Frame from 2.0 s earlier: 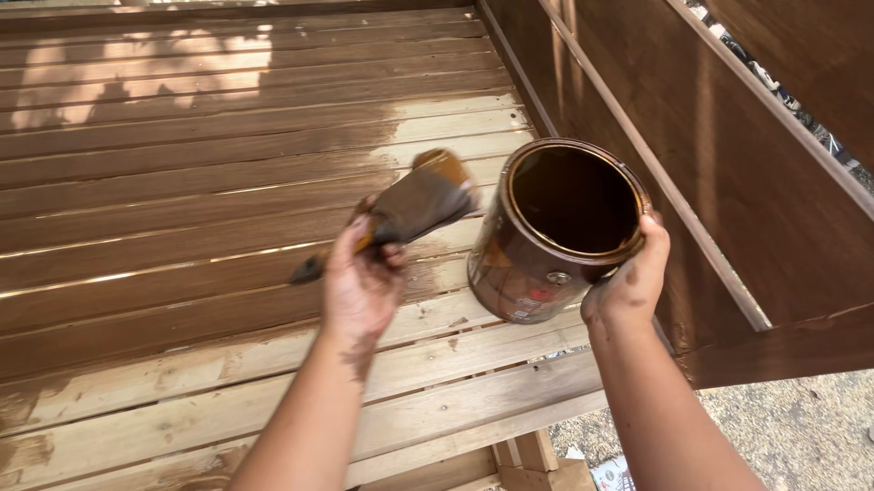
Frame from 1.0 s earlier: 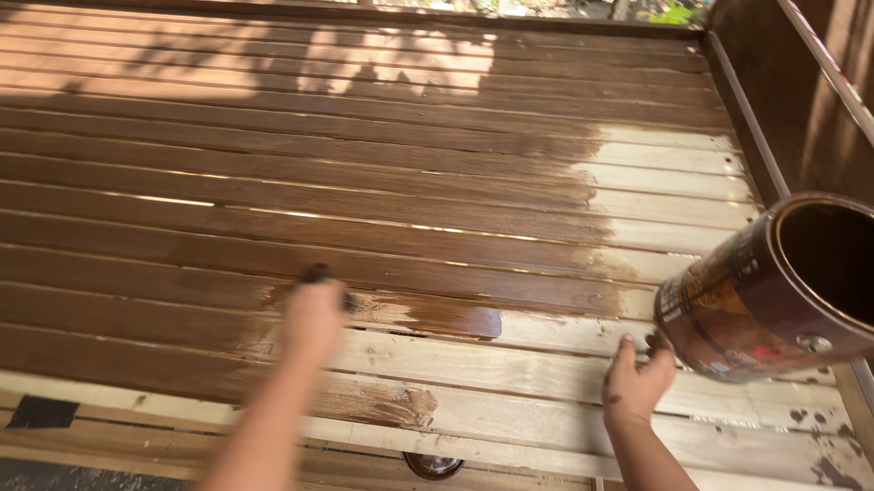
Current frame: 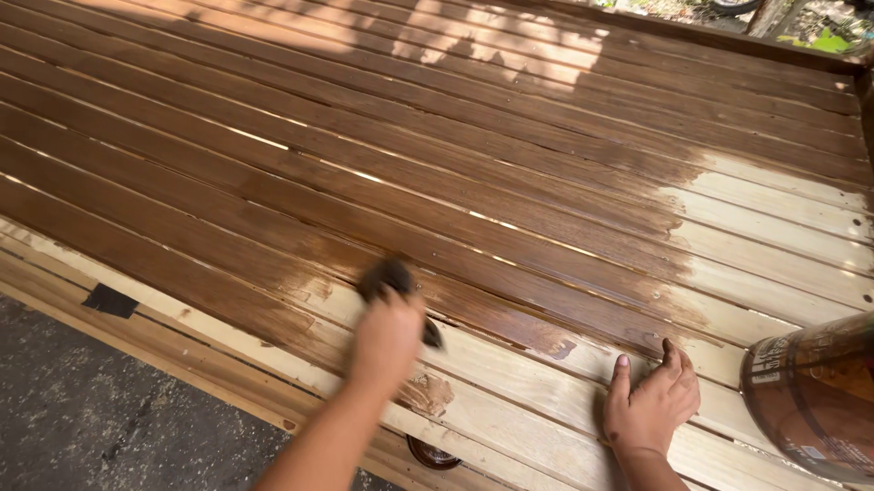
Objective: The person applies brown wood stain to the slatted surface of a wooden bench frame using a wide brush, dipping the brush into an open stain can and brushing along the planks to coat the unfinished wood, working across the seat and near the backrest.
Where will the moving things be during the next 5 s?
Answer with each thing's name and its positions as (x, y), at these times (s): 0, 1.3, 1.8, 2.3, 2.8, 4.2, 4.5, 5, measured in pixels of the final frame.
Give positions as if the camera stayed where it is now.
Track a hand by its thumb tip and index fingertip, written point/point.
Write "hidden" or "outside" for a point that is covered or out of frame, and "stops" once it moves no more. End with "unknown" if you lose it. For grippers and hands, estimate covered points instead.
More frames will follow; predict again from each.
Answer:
wide cloth-wrapped brush with orange handle: (399, 297) (277, 235) (514, 310) (373, 255) (660, 353) (314, 256) (440, 305) (544, 346)
left hand: (401, 317)/(402, 298) (302, 266)/(299, 249) (521, 326)/(526, 301) (399, 271)/(397, 279) (669, 364)/(683, 358) (317, 266)/(329, 259) (440, 317)/(447, 309) (546, 359)/(553, 348)
right hand: (623, 361)/(672, 342) (606, 367)/(658, 346) (620, 367)/(669, 350) (673, 395)/(720, 380) (710, 418)/(743, 403) (606, 419)/(650, 420) (612, 428)/(645, 420) (664, 448)/(706, 429)

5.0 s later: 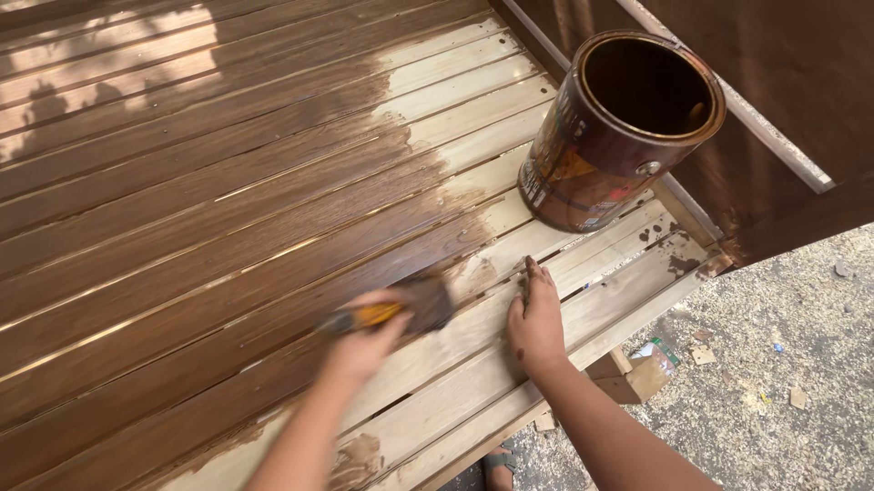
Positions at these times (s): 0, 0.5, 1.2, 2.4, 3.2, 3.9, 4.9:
wide cloth-wrapped brush with orange handle: (396, 311) (421, 311) (402, 306) (450, 326) (451, 314) (444, 255) (304, 327)
left hand: (405, 319)/(403, 305) (430, 318)/(424, 306) (409, 304)/(398, 295) (458, 353)/(461, 350) (465, 338)/(461, 341) (461, 261)/(460, 244) (320, 332)/(311, 311)
right hand: (521, 295)/(531, 258) (513, 251)/(508, 224) (512, 234)/(503, 213) (515, 231)/(508, 212) (513, 236)/(506, 216) (519, 235)/(509, 215) (508, 259)/(514, 233)

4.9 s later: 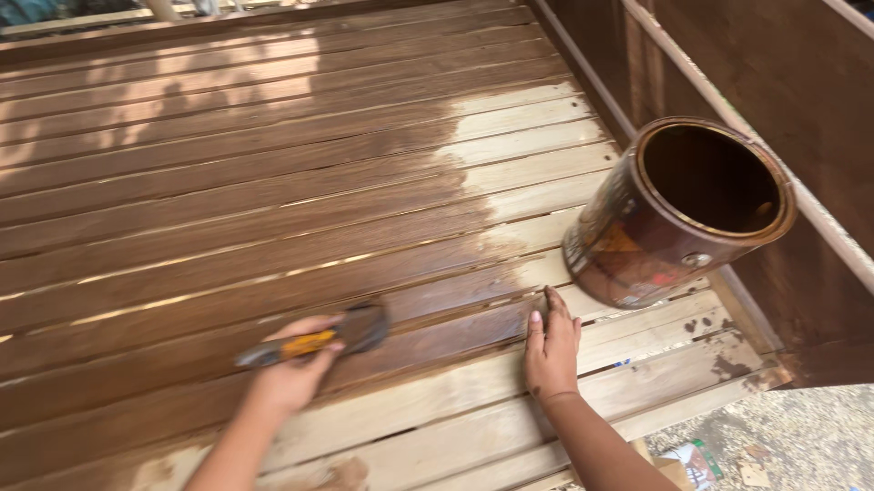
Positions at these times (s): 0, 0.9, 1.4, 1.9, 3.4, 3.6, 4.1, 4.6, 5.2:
wide cloth-wrapped brush with orange handle: (328, 337) (445, 346) (449, 348) (62, 429) (720, 241) (684, 261) (669, 272) (566, 217) (288, 416)
open can of brown wood stain: (676, 214) (676, 214) (676, 214) (676, 214) (636, 244) (617, 261) (612, 260) (662, 237) (670, 227)
left hand: (340, 345)/(337, 323) (466, 355)/(467, 347) (464, 370)/(465, 346) (94, 444)/(89, 420) (717, 262)/(720, 236) (656, 274)/(664, 261) (650, 285)/(655, 270) (548, 196)/(557, 191) (282, 405)/(280, 398)
right hand: (537, 315)/(549, 290) (597, 350)/(609, 322) (538, 354)/(548, 322) (500, 359)/(515, 330) (632, 328)/(686, 310) (625, 356)/(684, 339) (624, 356)/(683, 337) (677, 287)/(728, 269) (653, 286)/(759, 243)

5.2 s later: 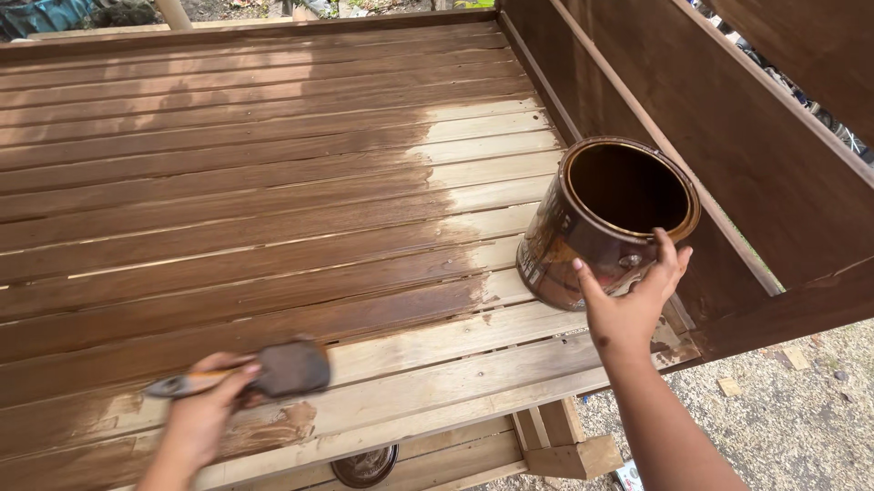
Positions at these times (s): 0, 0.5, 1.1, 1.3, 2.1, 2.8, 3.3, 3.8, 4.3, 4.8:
wide cloth-wrapped brush with orange handle: (254, 374) (432, 334) (56, 415) (283, 391) (175, 394) (225, 375) (187, 385) (206, 382) (94, 413) (176, 412)
left hand: (249, 362)/(248, 357) (431, 333)/(423, 319) (78, 413)/(75, 393) (313, 404)/(311, 409) (184, 389)/(190, 374) (237, 369)/(240, 367) (193, 382)/(191, 372) (212, 369)/(210, 361) (119, 427)/(118, 405) (183, 425)/(199, 428)
right hand: (576, 264)/(661, 228) (478, 350)/(536, 305) (442, 348)/(473, 314) (445, 347)/(473, 315) (368, 358)/(396, 317) (347, 371)/(374, 323) (344, 374)/(370, 324) (345, 371)/(372, 322) (349, 368)/(378, 320) (377, 356)/(404, 316)

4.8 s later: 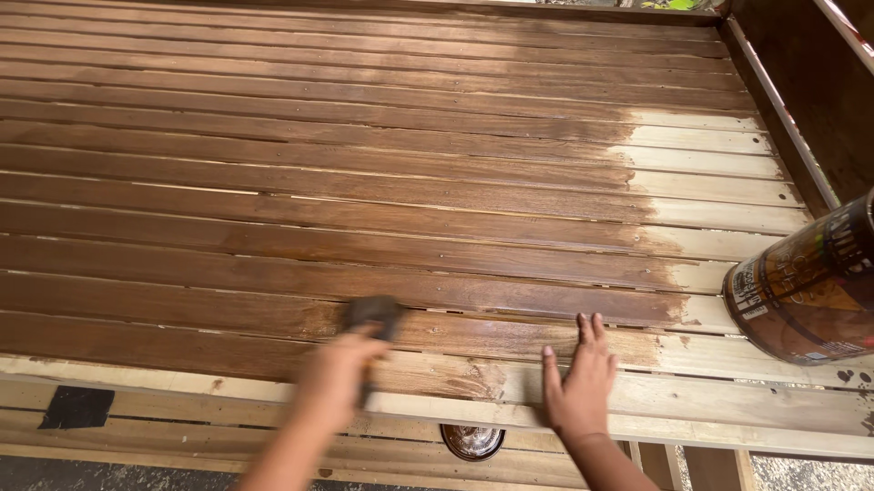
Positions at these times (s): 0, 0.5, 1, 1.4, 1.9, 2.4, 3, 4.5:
wide cloth-wrapped brush with orange handle: (369, 341) (455, 340) (481, 346) (364, 288) (669, 308) (347, 288) (330, 351) (746, 213)
left hand: (375, 354)/(383, 361) (467, 379)/(476, 352) (482, 377)/(495, 359) (384, 293)/(383, 293) (681, 322)/(662, 320) (353, 277)/(359, 277) (342, 342)/(340, 337) (739, 203)/(742, 188)
right hand: (549, 347)/(583, 315) (621, 360)/(645, 340) (631, 361)/(665, 341) (625, 358)/(660, 339) (629, 380)/(679, 351) (632, 377)/(681, 343) (638, 372)/(675, 336) outside

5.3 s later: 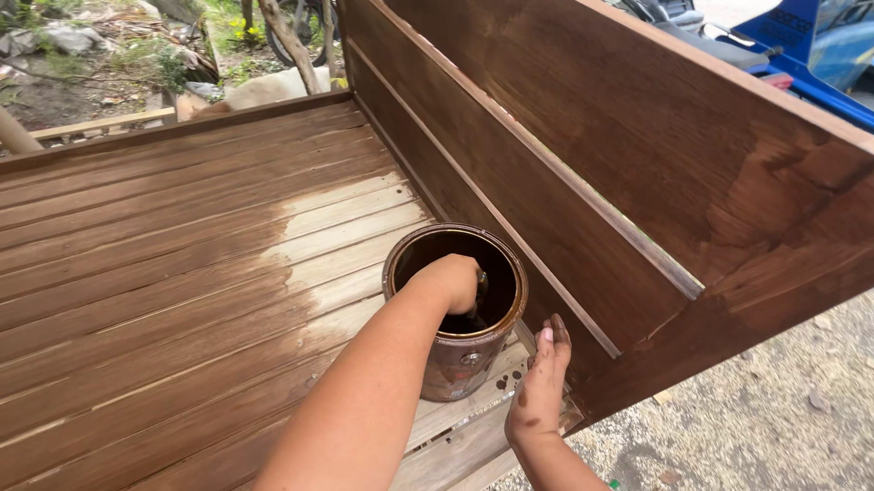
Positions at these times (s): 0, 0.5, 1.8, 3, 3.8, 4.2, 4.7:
wide cloth-wrapped brush with orange handle: (478, 289) (392, 268) outside outside outside outside outside
left hand: (467, 305)/(477, 290) (362, 251)/(374, 255) outside outside outside outside outside
right hand: (551, 333)/(557, 319) (525, 348)/(543, 331) outside/(318, 442) (308, 478)/(345, 423) (336, 480)/(356, 425) (379, 470)/(391, 423) (378, 469)/(385, 421)

